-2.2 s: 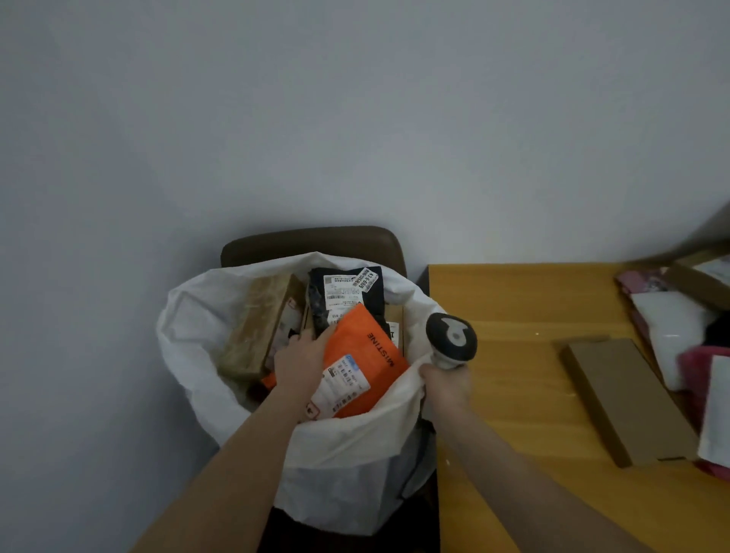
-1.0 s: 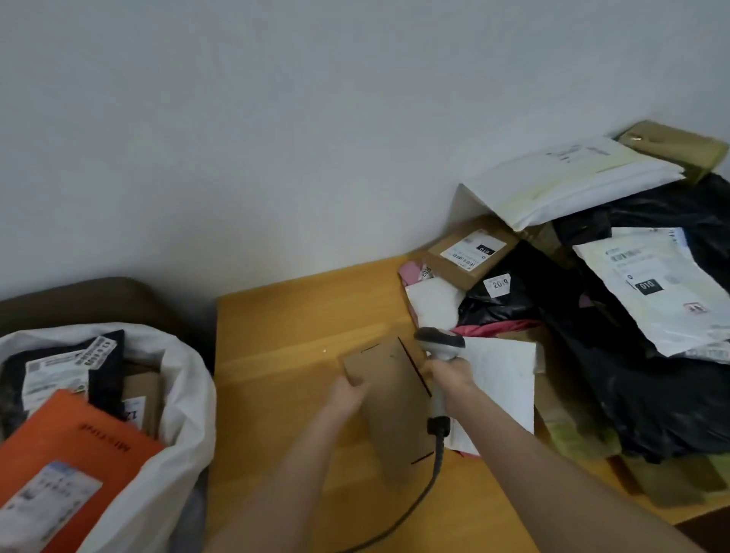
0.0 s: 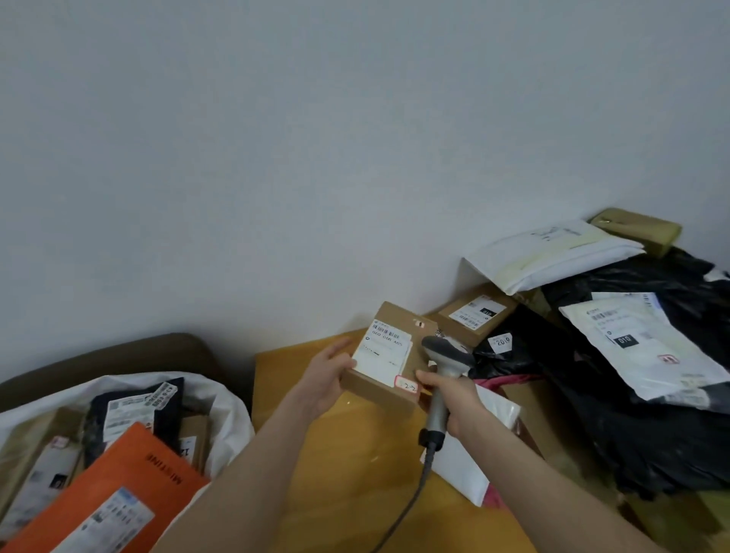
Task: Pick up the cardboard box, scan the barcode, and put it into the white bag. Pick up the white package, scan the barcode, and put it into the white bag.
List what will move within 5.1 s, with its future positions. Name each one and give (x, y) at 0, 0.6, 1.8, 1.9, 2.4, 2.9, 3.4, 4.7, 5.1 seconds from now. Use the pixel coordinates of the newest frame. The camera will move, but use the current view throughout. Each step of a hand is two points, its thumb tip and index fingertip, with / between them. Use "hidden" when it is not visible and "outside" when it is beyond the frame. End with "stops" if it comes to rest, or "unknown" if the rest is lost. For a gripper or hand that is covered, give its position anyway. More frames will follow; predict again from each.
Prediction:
handheld barcode scanner: (447, 357) (461, 370) (431, 406) (430, 404) (412, 394) (297, 377) (140, 400) (336, 401) (524, 408)
flat cardboard box: (390, 356) (398, 358) (390, 370) (390, 369) (373, 367) (268, 377) (76, 437) (112, 455) (112, 455)
left hand: (354, 368)/(352, 344) (375, 384)/(365, 367) (371, 396)/(354, 378) (370, 395)/(354, 378) (355, 395)/(341, 377) (247, 413)/(232, 396) (22, 473)/(20, 443) (248, 403)/(257, 378) (440, 427)/(432, 399)
right hand: (412, 378)/(420, 379) (436, 399)/(435, 407) (412, 443)/(415, 460) (411, 442)/(415, 459) (392, 430)/(395, 443) (279, 418)/(281, 419) (113, 423)/(125, 429) (311, 411)/(311, 426) (494, 427)/(498, 434)

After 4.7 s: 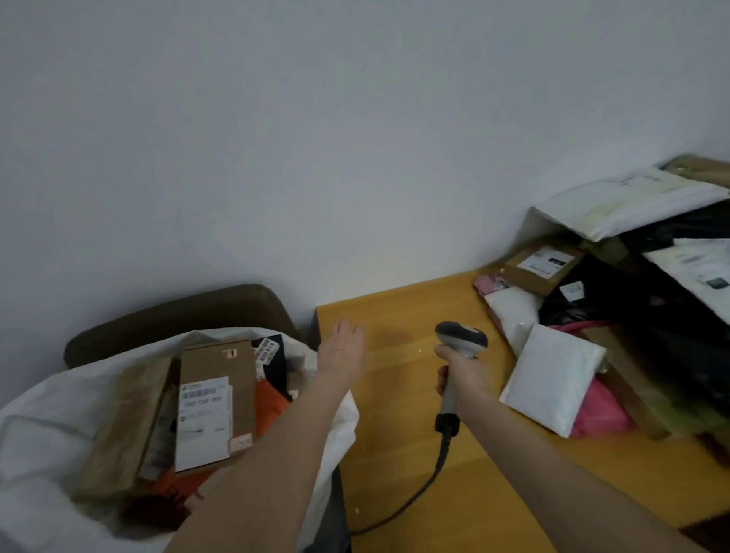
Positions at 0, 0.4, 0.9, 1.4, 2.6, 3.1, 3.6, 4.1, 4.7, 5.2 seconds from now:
handheld barcode scanner: (461, 341) (644, 346) (606, 339) (592, 326) (586, 354) (536, 336) (379, 354) (389, 342) (661, 326) (654, 280)
small white padded package: (553, 379) (553, 379) (534, 358) (488, 312) (483, 307) (460, 311) (294, 384) (297, 435) stops
left hand: (356, 347)/(359, 323) (545, 368)/(528, 344) (547, 381)/(536, 367) (466, 326)/(459, 323) (457, 326)/(455, 323) (432, 331)/(429, 328) (253, 381)/(253, 381) (274, 361)/(268, 356) (541, 328)/(538, 316) (558, 273)/(536, 271)
right hand: (433, 351)/(438, 364) (612, 366)/(618, 371) (580, 359)/(579, 356) (567, 351)/(571, 356) (565, 391)/(576, 403) (518, 367)/(522, 372) (367, 389)/(371, 393) (371, 372)/(372, 378) (627, 336)/(629, 357) (626, 291)/(628, 297)

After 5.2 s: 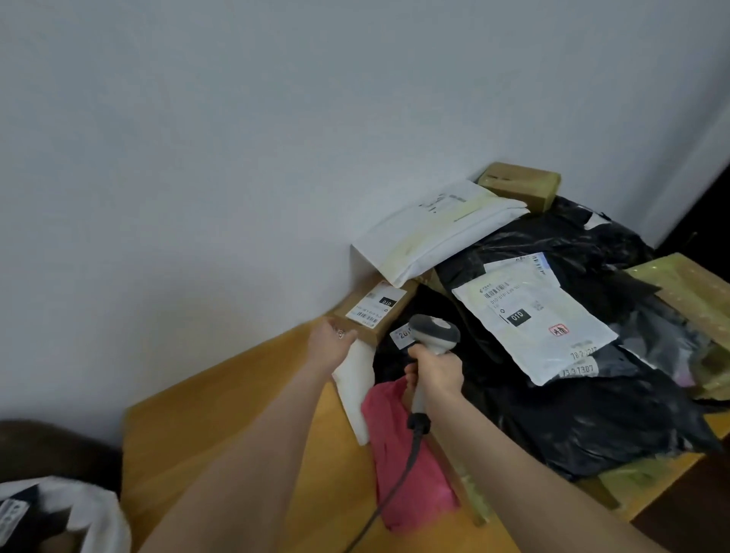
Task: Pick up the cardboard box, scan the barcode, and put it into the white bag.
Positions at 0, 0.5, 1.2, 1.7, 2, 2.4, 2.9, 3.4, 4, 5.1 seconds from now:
handheld barcode scanner: (433, 334) (412, 329) (386, 386) (371, 475) outside outside outside outside outside outside
cardboard box with black-marked label: (374, 308) (377, 309) (325, 374) (266, 416) (241, 425) (223, 437) (223, 439) outside outside outside
large white woven bag: (80, 513) (80, 513) (80, 513) (80, 513) (80, 513) (80, 513) (80, 513) (80, 513) (80, 513) outside
left hand: (354, 334)/(338, 331) (349, 310)/(340, 318) (290, 429)/(292, 424) (245, 503)/(240, 483) (228, 511)/(222, 490) (213, 521)/(209, 499) (216, 525)/(207, 501) outside outside outside
right hand: (410, 351)/(409, 361) (392, 348)/(391, 354) (352, 423)/(367, 412) (341, 520)/(348, 523) outside outside outside outside outside outside

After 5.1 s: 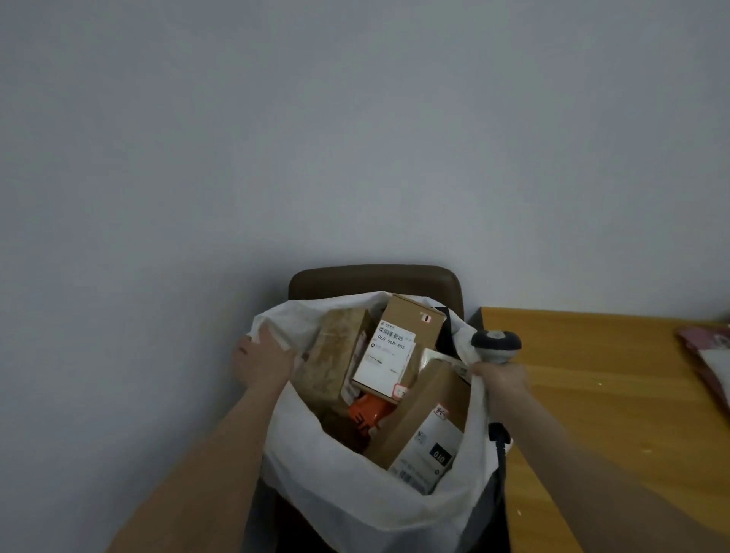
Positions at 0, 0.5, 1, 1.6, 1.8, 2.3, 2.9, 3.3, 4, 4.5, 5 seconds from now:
handheld barcode scanner: (496, 345) (500, 333) (526, 284) (495, 346) (485, 358) (513, 356) (506, 305) (484, 318) (529, 280) (541, 289) (504, 344)
large white woven bag: (365, 485) (338, 468) (333, 449) (355, 512) (358, 534) (375, 484) (375, 443) (455, 420) (443, 401) (423, 442) (375, 497)
left hand: (294, 344)/(261, 322) (286, 308)/(286, 317) (254, 258)/(255, 262) (311, 351)/(304, 333) (372, 468)/(373, 445) (351, 402)/(351, 405) (377, 295)/(372, 284) (380, 301)/(366, 311) (374, 269)/(366, 270) (363, 274)/(348, 255) (297, 362)/(253, 336)
right hand: (469, 366)/(482, 374) (468, 359)/(476, 359) (487, 317)/(498, 316) (467, 375)/(481, 371) (464, 390)/(477, 385) (487, 388)/(496, 381) (489, 330)/(501, 331) (481, 347)/(484, 343) (514, 308)/(518, 300) (511, 302)/(531, 304) (474, 360)/(498, 359)

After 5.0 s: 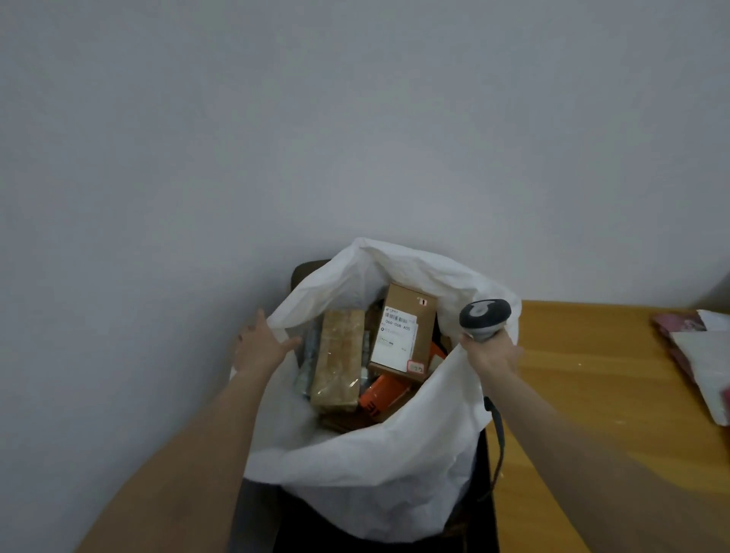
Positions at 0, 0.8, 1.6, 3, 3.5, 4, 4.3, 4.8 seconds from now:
handheld barcode scanner: (485, 318) (469, 314) (470, 235) (487, 236) (470, 287) (509, 240) (504, 285) (504, 303)
large white woven bag: (371, 450) (336, 428) (312, 353) (310, 371) (303, 400) (313, 354) (313, 379) (316, 405)
left hand: (300, 340)/(260, 317) (299, 310)/(295, 299) (273, 228)/(264, 241) (237, 225)/(246, 216) (254, 291)/(232, 269) (264, 225)/(266, 215) (277, 257)/(265, 237) (325, 279)/(335, 257)
right hand: (458, 332)/(480, 332) (445, 332)/(451, 339) (445, 263)/(456, 258) (461, 269)/(467, 267) (456, 316)/(461, 317) (483, 273)/(491, 271) (483, 310)/(488, 314) (481, 325)/(489, 333)

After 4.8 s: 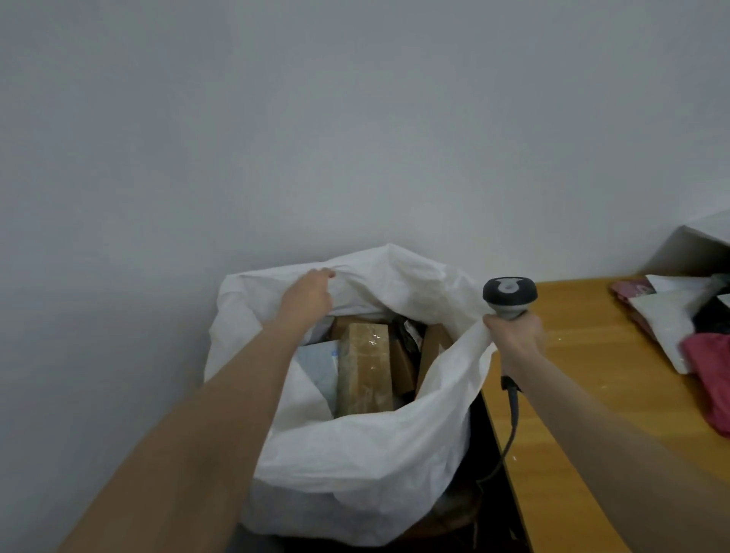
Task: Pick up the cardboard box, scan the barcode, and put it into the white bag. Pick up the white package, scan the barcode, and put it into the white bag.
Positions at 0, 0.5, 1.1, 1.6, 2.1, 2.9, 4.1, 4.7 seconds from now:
handheld barcode scanner: (510, 295) (516, 314) (564, 324) outside outside outside outside outside
white package with red stamp: hidden hidden hidden outside outside outside outside (668, 279)
large white woven bag: (354, 433) (365, 434) (523, 354) stops
left hand: (320, 292)/(326, 268) (383, 360)/(384, 350) (412, 326)/(402, 305) (582, 324)/(578, 298) outside outside (709, 268)/(701, 271) (606, 284)/(595, 284)
right hand: (489, 319)/(500, 327) (496, 341)/(507, 343) (534, 336)/(545, 352) (698, 366)/(708, 384) outside outside outside (720, 292)/(726, 294)

